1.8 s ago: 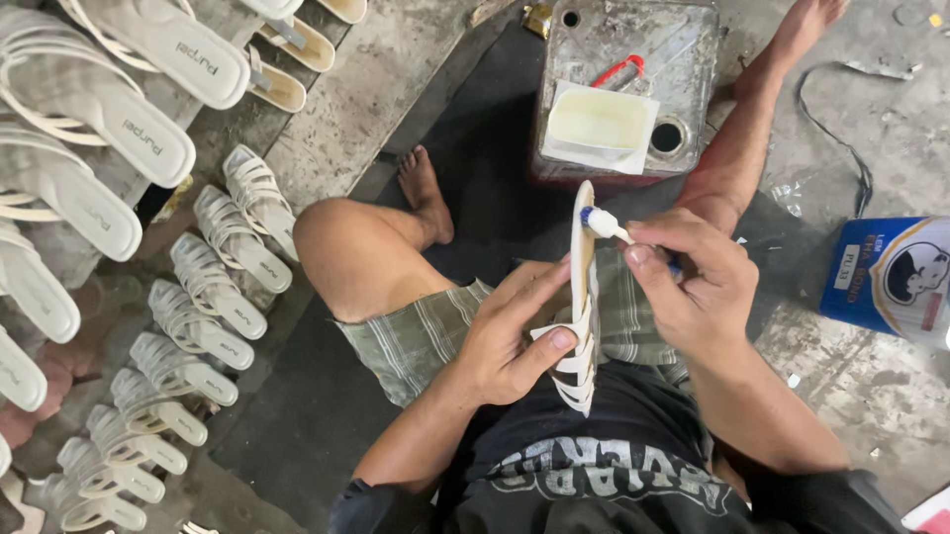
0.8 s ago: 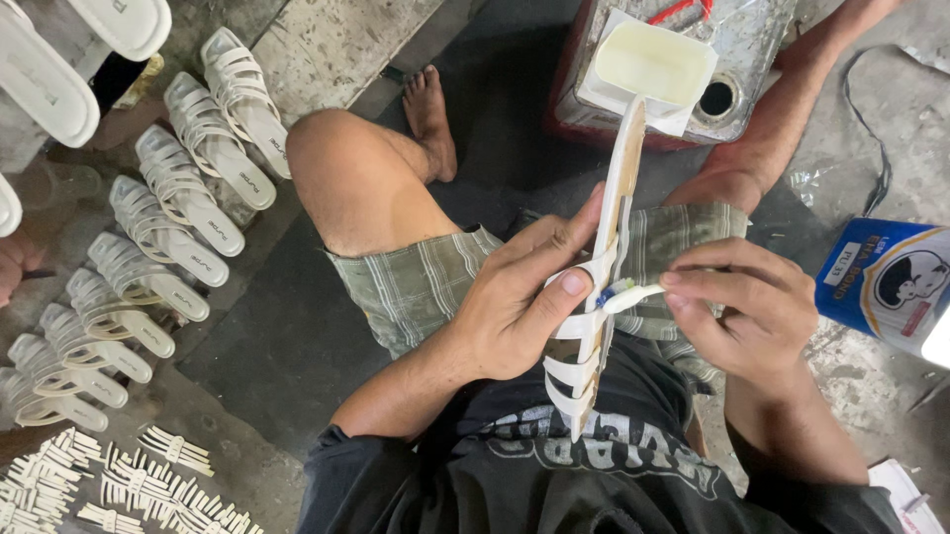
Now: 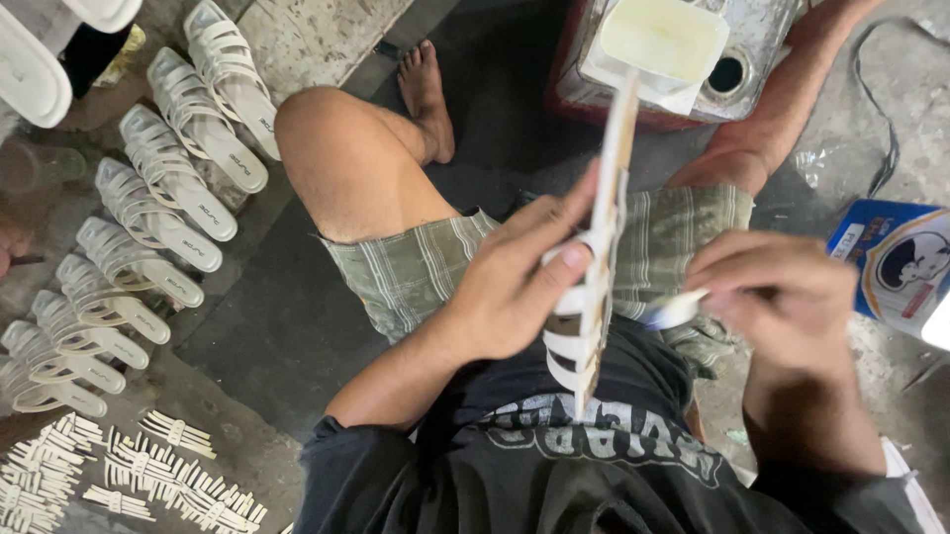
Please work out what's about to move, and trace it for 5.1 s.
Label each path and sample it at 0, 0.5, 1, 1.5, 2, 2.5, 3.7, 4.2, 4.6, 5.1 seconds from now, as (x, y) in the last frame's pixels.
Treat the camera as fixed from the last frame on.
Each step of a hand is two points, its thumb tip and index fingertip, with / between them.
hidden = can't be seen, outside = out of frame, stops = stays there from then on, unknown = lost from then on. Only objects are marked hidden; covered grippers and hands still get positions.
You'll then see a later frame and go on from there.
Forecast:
white strappy sandal: (598, 249) (580, 241) (593, 219) (594, 223) (594, 223) (588, 219) (589, 209) (582, 207) (575, 191) (628, 264)
blue and white toothbrush: (707, 295) (717, 69) (666, 253) (668, 265) (662, 268) (657, 293) (662, 305) (665, 318) (691, 181) (715, 86)
left hand: (574, 259)/(582, 174) (515, 208)/(576, 195) (571, 255)/(562, 169) (581, 265)/(569, 173) (582, 266)/(571, 173) (569, 247)/(562, 164) (580, 257)/(568, 170) (565, 243)/(553, 165) (561, 258)/(554, 176) (537, 201)/(567, 146)
right hand: (710, 301)/(706, 288) (724, 79)/(716, 68) (665, 258)/(665, 241) (667, 265)/(675, 255) (665, 265)/(668, 256) (662, 290)/(664, 282) (675, 306)/(673, 294) (669, 313)/(669, 305) (672, 217)/(658, 184) (686, 157)/(675, 112)

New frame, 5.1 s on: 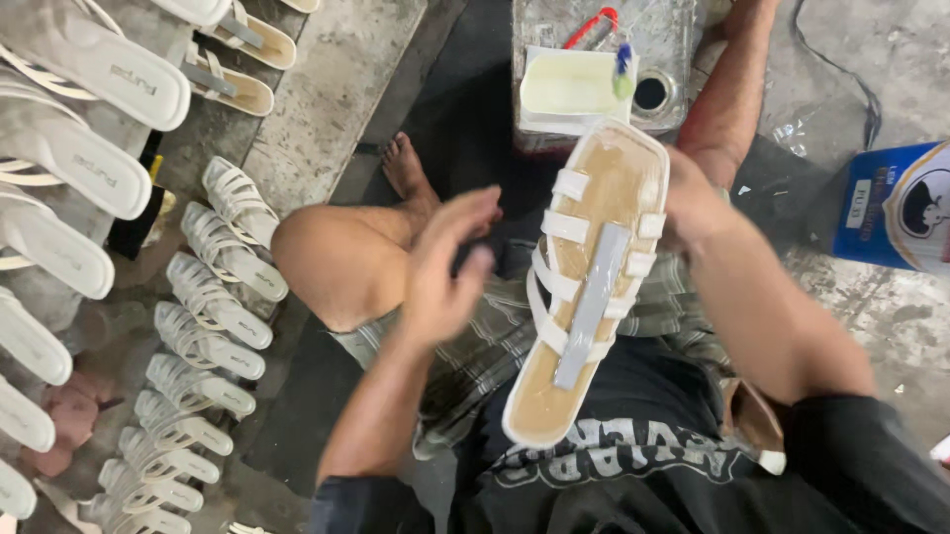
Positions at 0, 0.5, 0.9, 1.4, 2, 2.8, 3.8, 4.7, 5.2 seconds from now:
white strappy sandal: (591, 282) (516, 149) outside outside outside outside hidden hidden hidden
white strappy sandal: (243, 206) (243, 206) (243, 206) (245, 215) (248, 227) (469, 275) (520, 343) (553, 318) (560, 340)
blue and white toothbrush: (625, 111) (632, 94) (797, 174) (760, 210) (808, 238) (634, 303) (670, 148) (635, 302) (639, 341)
left hand: (488, 247)/(492, 199) (477, 137)/(473, 77) outside outside (332, 205)/(258, 205) (527, 334)/(483, 301) (561, 342)/(484, 277) (586, 348)/(559, 325) (590, 365)/(556, 330)
right hand: (618, 176)/(602, 139) (618, 89)/(608, 79) (836, 147)/(808, 167) (781, 189)/(754, 210) (816, 211)/(796, 233) (582, 336)/(611, 328) (679, 152)/(665, 142) (647, 304)/(639, 294) (636, 339)/(635, 332)

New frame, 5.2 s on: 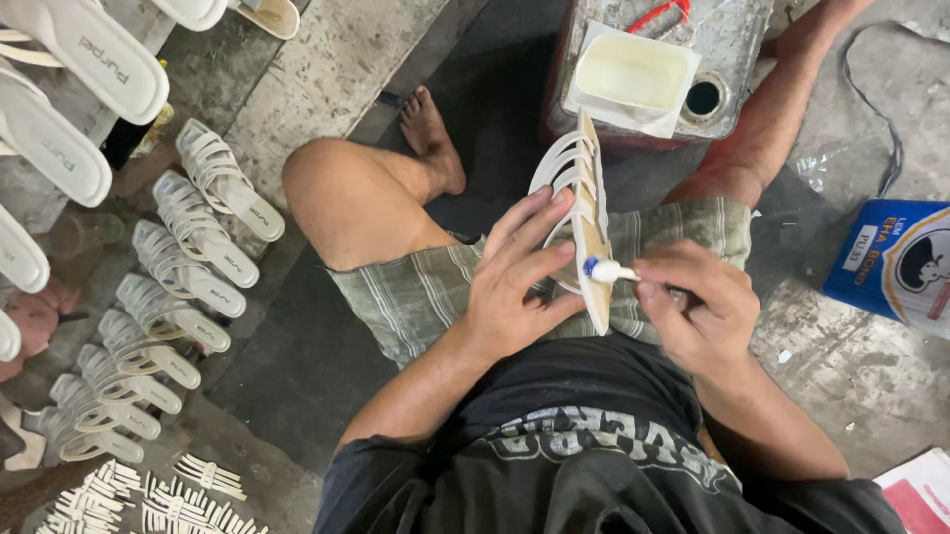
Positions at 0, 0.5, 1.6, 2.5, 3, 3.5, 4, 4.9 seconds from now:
white strappy sandal: (585, 220) (591, 249) (595, 296) (587, 307) (600, 304) (546, 267) (562, 288) (589, 299)
blue and white toothbrush: (647, 279) (649, 290) (676, 247) (673, 278) (689, 229) (627, 279) (723, 105) (649, 258)
left hand: (593, 297)/(569, 244) (599, 318)/(574, 230) (583, 292)/(596, 199) (570, 263)/(589, 182) (555, 257)/(590, 189) (477, 189)/(537, 170) (518, 219)/(588, 228) (565, 253)/(564, 188)
right hand: (644, 277)/(645, 268) (652, 286)/(652, 280) (673, 248)/(683, 237) (685, 269)/(692, 264) (698, 231)/(706, 221) (642, 286)/(632, 271) (703, 103)/(698, 97) (650, 255)/(652, 245)

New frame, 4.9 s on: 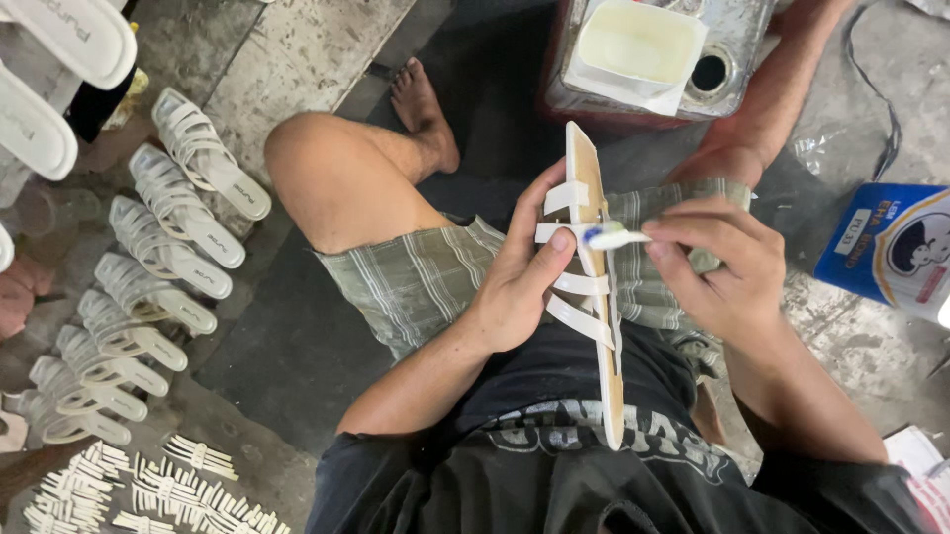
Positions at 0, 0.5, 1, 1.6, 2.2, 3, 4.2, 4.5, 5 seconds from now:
white strappy sandal: (591, 282) (592, 288) (588, 305) (590, 304) (582, 291) (572, 286) (512, 180) (523, 193) (562, 181)
blue and white toothbrush: (653, 237) (656, 251) (680, 266) (662, 305) (665, 316) (651, 312) (722, 94) (729, 80) (680, 236)
left hand: (566, 234)/(564, 164) (565, 239)/(564, 169) (583, 300)/(572, 194) (591, 340)/(568, 198) (583, 314)/(539, 180) (562, 328)/(522, 173) (520, 219)/(536, 186) (523, 224)/(546, 204) (557, 242)/(587, 222)
right hand: (654, 235)/(657, 224) (658, 245)/(660, 232) (682, 263)/(688, 251) (663, 299)/(666, 287) (667, 307)/(672, 297) (648, 306)/(646, 294) (720, 104)/(720, 83) (716, 81)/(708, 74) (677, 238)/(677, 223)

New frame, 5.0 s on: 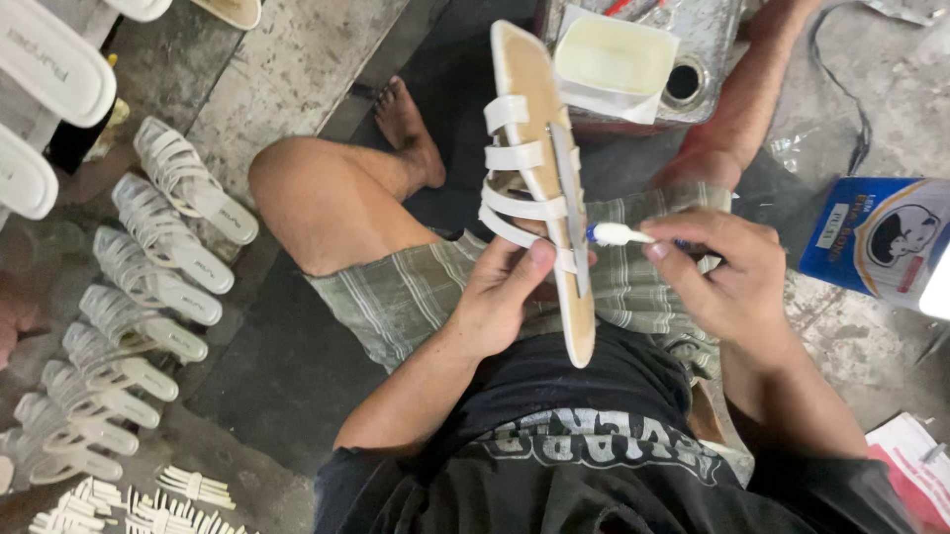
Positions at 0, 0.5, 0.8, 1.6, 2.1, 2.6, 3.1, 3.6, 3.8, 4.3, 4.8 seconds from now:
white strappy sandal: (543, 190) (552, 187) (557, 193) (564, 199) (518, 184) (600, 202) (594, 211) (532, 205) (531, 202) (540, 196) (540, 188)
blue and white toothbrush: (659, 240) (641, 250) (649, 253) (660, 263) (688, 361) (757, 266) (755, 232) (691, 79) (688, 85) (630, 258) (612, 271)
left hand: (540, 250)/(569, 229) (554, 265)/(575, 256) (559, 273)/(579, 265) (564, 275)/(583, 259) (523, 218)/(545, 195) (592, 250)/(586, 204) (590, 250)/(572, 205) (554, 244)/(501, 184) (543, 243)/(511, 191) (543, 249)/(524, 250) (550, 240)/(544, 235)
right hand: (656, 242)/(656, 227) (639, 248)/(644, 236) (645, 255)/(652, 242) (660, 264)/(664, 253) (621, 340)/(651, 300) (674, 236)/(696, 226) (667, 244)/(685, 222) (685, 83)/(681, 67) (693, 92)/(689, 80) (633, 266)/(621, 248) (616, 276)/(611, 260)

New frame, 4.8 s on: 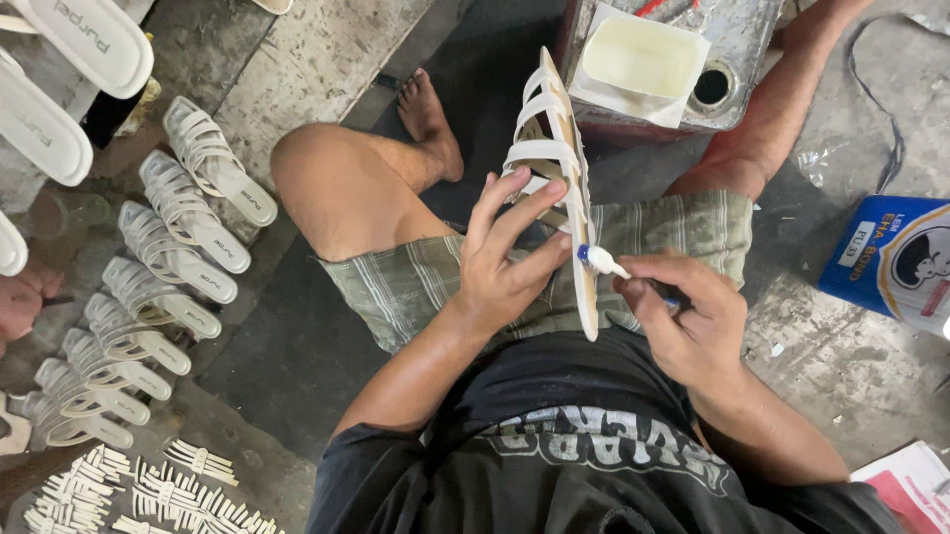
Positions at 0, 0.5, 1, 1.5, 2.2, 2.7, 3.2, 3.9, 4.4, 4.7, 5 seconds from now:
white strappy sandal: (564, 190) (589, 190) (595, 266) (648, 270) (622, 285) (614, 281) (612, 281) (571, 269) (564, 257) (572, 229) (572, 227)
blue and white toothbrush: (632, 277) (654, 291) (703, 245) (726, 205) (706, 238) (680, 276) (687, 274) (708, 105) (720, 128) (699, 185) (658, 263)
left hand: (571, 243)/(566, 237) (587, 235)/(583, 197) (555, 247)/(582, 193) (628, 306)/(651, 217) (610, 299)/(638, 204) (598, 276)/(623, 188) (595, 267)/(618, 186) (525, 207)/(586, 201) (530, 224)/(555, 205) (552, 235)/(562, 232) (560, 264)/(569, 260)
right hand: (636, 283)/(631, 267) (644, 294)/(649, 283) (698, 246)/(703, 228) (728, 213)/(738, 195) (700, 237)/(716, 226) (679, 272)/(693, 263) (684, 270)/(692, 262) (710, 112)/(709, 92) (724, 132)/(725, 120) (703, 191)/(698, 173) (655, 265)/(654, 252)

